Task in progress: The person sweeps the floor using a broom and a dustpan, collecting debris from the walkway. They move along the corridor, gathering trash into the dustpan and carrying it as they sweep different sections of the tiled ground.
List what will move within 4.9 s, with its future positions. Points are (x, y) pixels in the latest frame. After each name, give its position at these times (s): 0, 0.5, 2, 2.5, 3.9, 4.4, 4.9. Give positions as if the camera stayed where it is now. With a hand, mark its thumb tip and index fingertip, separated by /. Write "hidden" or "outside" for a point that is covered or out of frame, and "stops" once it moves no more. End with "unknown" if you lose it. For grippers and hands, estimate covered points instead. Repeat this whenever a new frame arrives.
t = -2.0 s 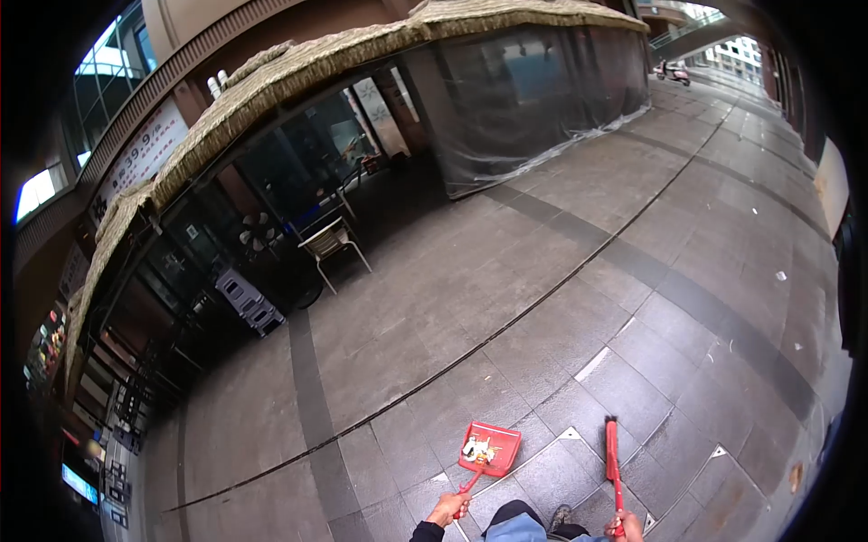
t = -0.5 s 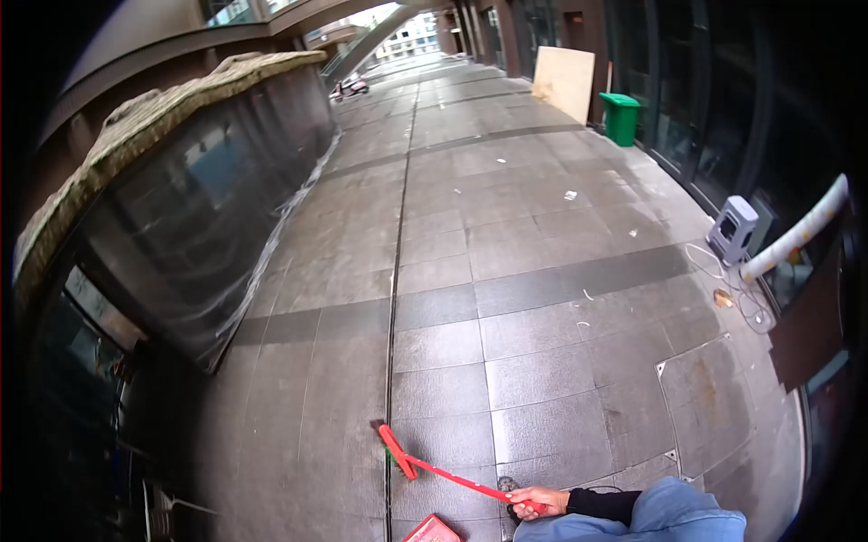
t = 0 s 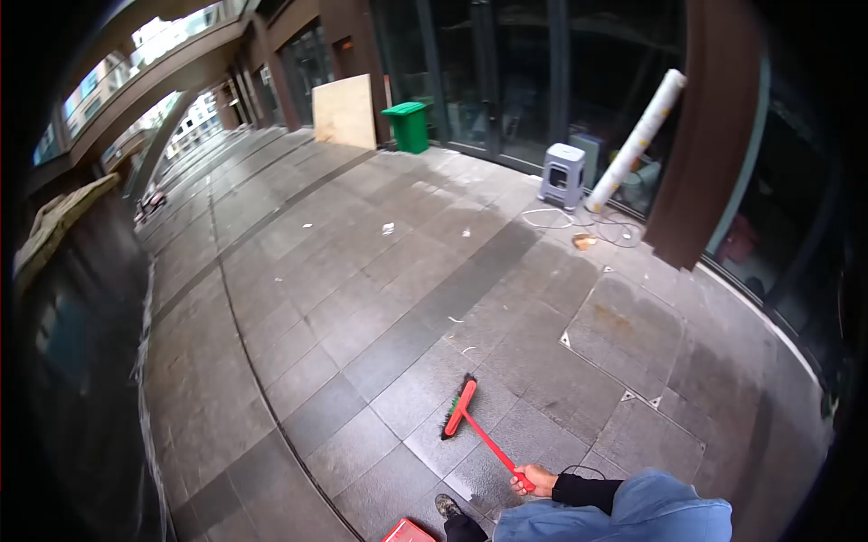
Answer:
red broom: hidden hidden (396, 258) (449, 196) (432, 167) (421, 164) (392, 165)
red dustpan: hidden hidden (390, 262) (393, 215) (419, 165) (408, 167) (381, 173)

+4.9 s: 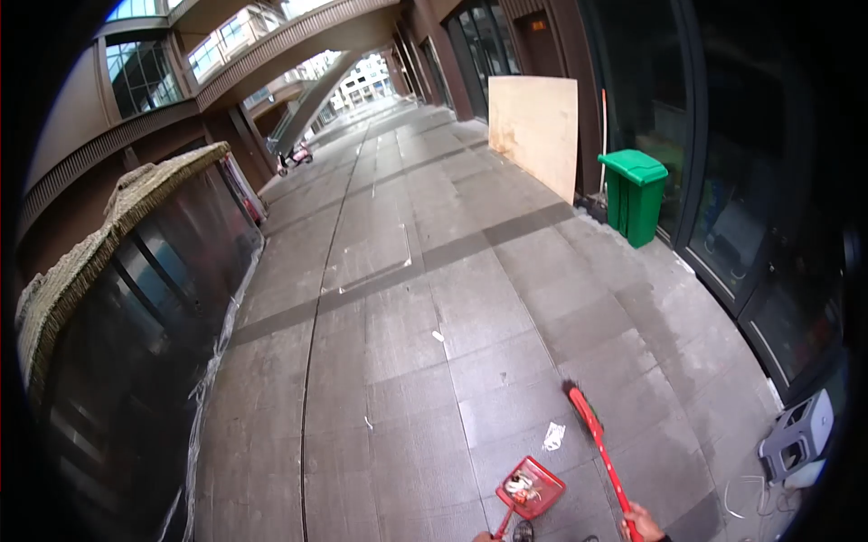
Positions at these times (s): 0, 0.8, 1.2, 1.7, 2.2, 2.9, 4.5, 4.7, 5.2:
red broom: (611, 487) (505, 456) (528, 475) (496, 450) outside (452, 505) (302, 393) (281, 374) (297, 351)
red dustpan: (577, 505) (474, 488) (504, 478) (479, 507) outside outside (294, 400) (291, 396) (295, 369)

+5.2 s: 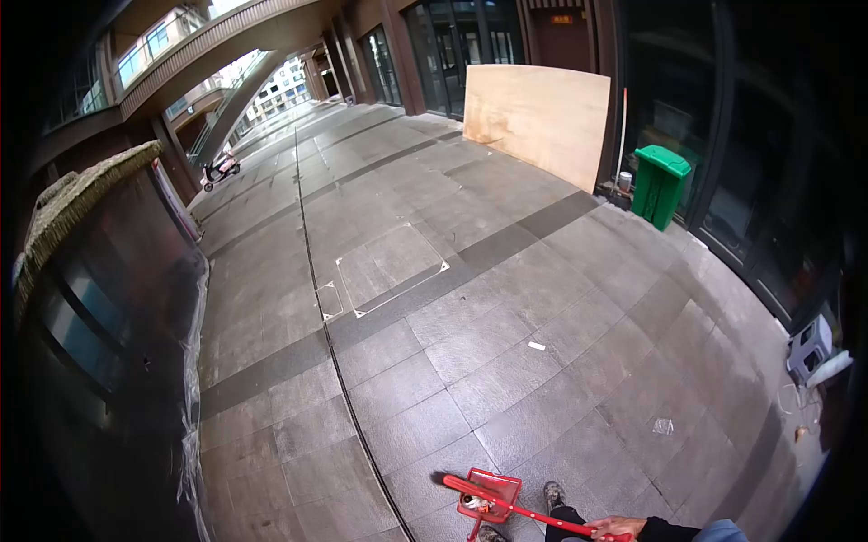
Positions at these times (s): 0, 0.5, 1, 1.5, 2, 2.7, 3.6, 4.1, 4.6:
red broom: (533, 430) (540, 382) (568, 306) (559, 277) (551, 280) (577, 282) (679, 349) (720, 388) (745, 386)
red dustpan: (510, 460) (496, 416) (544, 316) (538, 299) (530, 283) (544, 267) (650, 314) (719, 359) (741, 363)
white printed plastic wrapper: (663, 425) (663, 425) (663, 425) (663, 425) (663, 425) (663, 425) (663, 425) (697, 409) (745, 378)
small white paper slip: (537, 346) (537, 346) (537, 346) (537, 346) (537, 346) (557, 267) (655, 310) hidden hidden

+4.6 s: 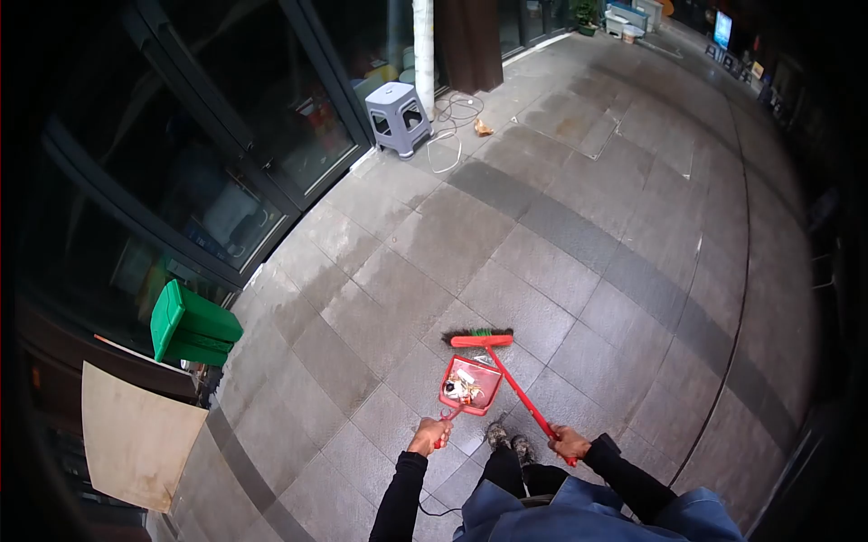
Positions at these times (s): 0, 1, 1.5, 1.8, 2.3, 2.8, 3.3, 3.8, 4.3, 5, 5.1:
red broom: (496, 360) (449, 385) (539, 262) (553, 228) (568, 187) (506, 91) (491, 65) (485, 67) (462, 75) (424, 93) (431, 101)
red dustpan: (469, 386) (451, 381) (437, 322) (441, 251) (446, 165) (461, 108) (478, 73) (472, 68) (454, 84) (418, 116) (419, 118)
white plastic strap loop: (443, 152) (443, 152) (443, 152) (443, 152) (443, 152) (443, 152) (443, 152) (443, 152) (443, 152) (422, 80) (422, 84)
crumpled brown paper bag: (483, 129) (483, 129) (483, 129) (483, 129) (483, 129) (483, 129) (483, 129) (484, 140) (470, 163) (435, 204) (436, 205)
white printed plastic wrapper: (483, 359) (449, 369) (432, 315) (437, 244) (443, 161) (459, 105) (476, 72) hidden hidden hidden hidden
left hand: (451, 425)/(446, 429) (450, 414)/(444, 420) (414, 372)/(420, 379) unknown
right hand: (551, 445)/(545, 428) (559, 446)/(549, 435) (552, 338)/(551, 330) unknown

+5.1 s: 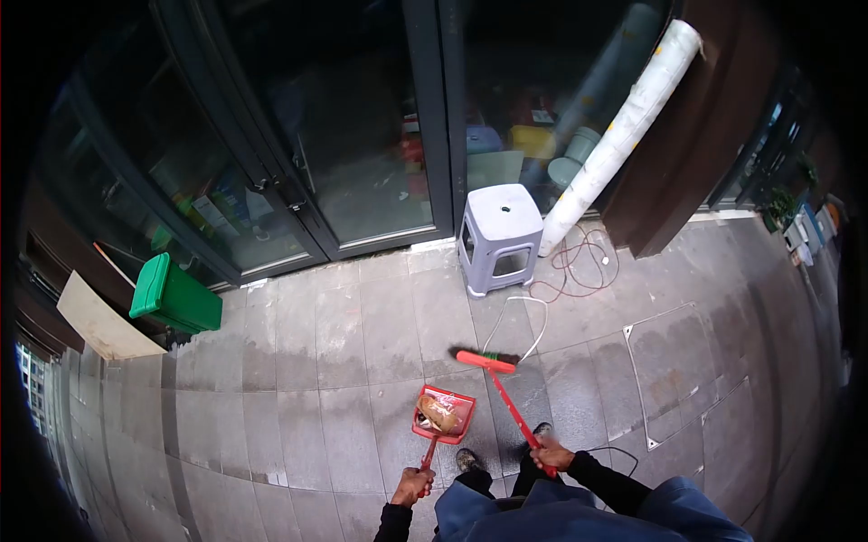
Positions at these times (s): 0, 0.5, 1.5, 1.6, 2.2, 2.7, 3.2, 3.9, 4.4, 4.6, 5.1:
red broom: (496, 382) (463, 391) (419, 335) (416, 333) (399, 321) (382, 309) (322, 278) (238, 284) (202, 329) (193, 342) (177, 366)
red dustpan: (442, 415) (432, 424) (420, 383) (416, 384) (392, 390) (369, 395) (291, 347) (248, 312) (172, 389) (152, 414) (119, 461)
white plastic strap loop: (517, 328) (455, 409) (440, 394) (439, 389) (434, 360) (429, 329) (343, 307) (237, 299) (202, 347) (194, 360) (181, 381)
crumpled brown paper bag: (438, 413) (428, 423) (419, 382) (415, 383) (390, 389) (367, 395) (291, 349) (248, 312) (173, 389) (152, 414) (120, 462)
left hand: (434, 473)/(431, 477) (421, 482)/(419, 486) (411, 494)/(410, 490) unknown
right hand: (534, 453)/(533, 447) (540, 474)/(533, 457) (475, 435)/(476, 432) unknown

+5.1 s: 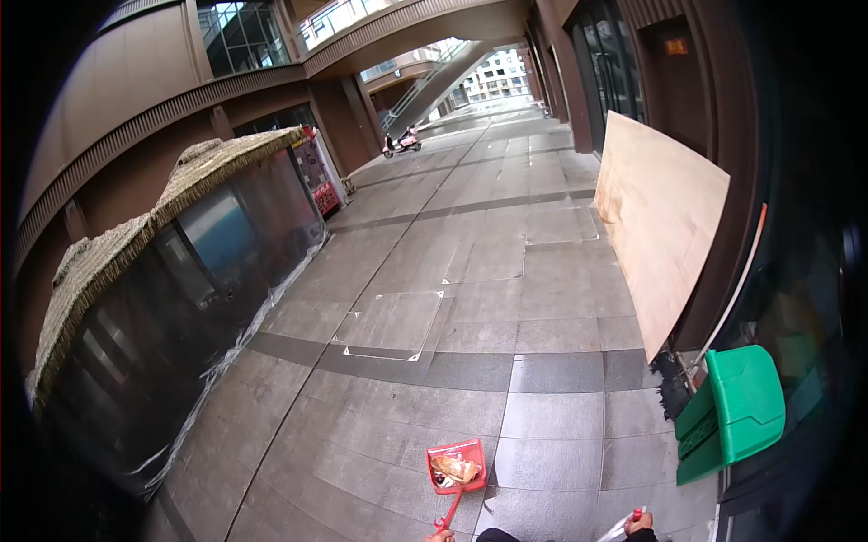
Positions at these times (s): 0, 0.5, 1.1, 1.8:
red broom: (637, 515) (596, 418) (505, 301) (383, 306)
red dustpan: (457, 466) (396, 414) (375, 335) (360, 327)
white plastic strap loop: (614, 528) (568, 421) (477, 310) (397, 317)
crumpled brown paper bag: (456, 469) (396, 416) (375, 337) (359, 328)
left hand: (447, 530)/(444, 536) (399, 441)/(395, 443) (372, 361)/(369, 361) (349, 348)/(347, 349)
right hand: (641, 513)/(641, 512) (594, 422)/(595, 418) (494, 313)/(494, 312) (416, 304)/(418, 308)

